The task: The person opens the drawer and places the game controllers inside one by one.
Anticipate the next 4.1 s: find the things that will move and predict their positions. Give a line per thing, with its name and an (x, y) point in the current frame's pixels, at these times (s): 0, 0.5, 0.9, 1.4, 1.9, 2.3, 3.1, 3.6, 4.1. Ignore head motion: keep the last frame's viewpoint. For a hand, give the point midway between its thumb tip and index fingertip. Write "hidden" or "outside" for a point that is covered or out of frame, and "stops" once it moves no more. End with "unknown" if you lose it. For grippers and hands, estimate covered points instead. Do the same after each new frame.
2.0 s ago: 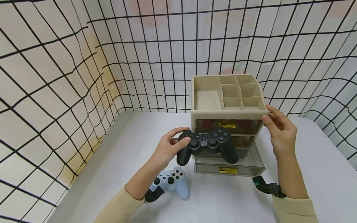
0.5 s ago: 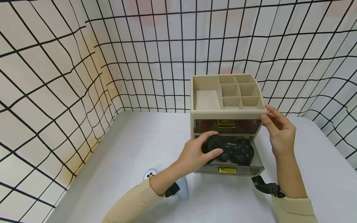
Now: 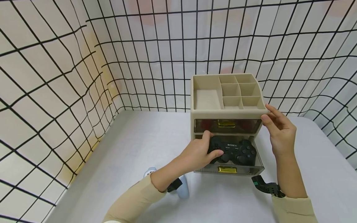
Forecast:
translucent drawer with gold handle: (229, 169) (229, 169) (229, 169) (229, 169) (229, 169) (229, 169) (229, 167) (228, 161) (227, 152)
left hand: (220, 144) (217, 150) (216, 152) (218, 147) (221, 171) (225, 172) (227, 169) (227, 162) (226, 155)

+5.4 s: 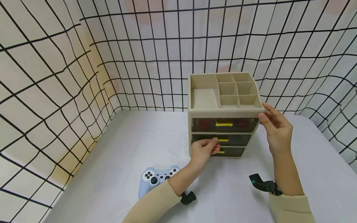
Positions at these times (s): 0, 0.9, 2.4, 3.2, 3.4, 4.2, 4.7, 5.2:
translucent drawer with gold handle: (220, 152) (219, 151) (219, 156) (220, 170) (220, 172) (222, 181) stops
left hand: (221, 140) (220, 148) (217, 157) (218, 171) (218, 174) (221, 183) (221, 187) (203, 182)

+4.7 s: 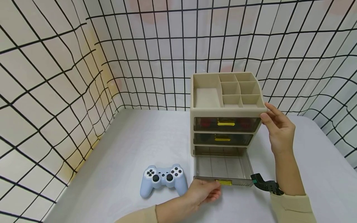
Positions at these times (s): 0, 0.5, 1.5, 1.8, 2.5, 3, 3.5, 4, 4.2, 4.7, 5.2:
light blue game controller: (163, 177) (163, 177) (163, 177) (163, 177) (164, 177) (167, 175) (162, 174) (167, 169) (175, 168) (195, 164) (209, 162)
left hand: (223, 186) (205, 181) (143, 163) (148, 164) (158, 166) (159, 165) (154, 165) (159, 160) (165, 159) (185, 154) (198, 151)

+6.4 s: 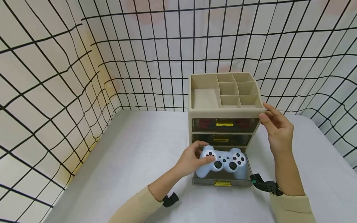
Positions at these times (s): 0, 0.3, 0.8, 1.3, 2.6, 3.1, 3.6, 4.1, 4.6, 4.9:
translucent drawer with gold handle: (223, 182) (223, 182) (223, 182) (223, 182) (223, 182) (223, 182) (223, 182) (223, 182) (223, 176) (222, 170)
left hand: (214, 152) (216, 153) (217, 155) (214, 153) (214, 156) (226, 190) (221, 188) (222, 185) (221, 178) (221, 172)

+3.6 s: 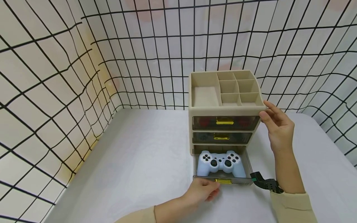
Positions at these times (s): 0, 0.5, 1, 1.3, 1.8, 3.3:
translucent drawer with gold handle: (223, 180) (223, 180) (223, 174) (222, 168) (222, 162) hidden
left hand: (222, 186) (223, 183) (222, 176) (222, 170) (221, 164) unknown

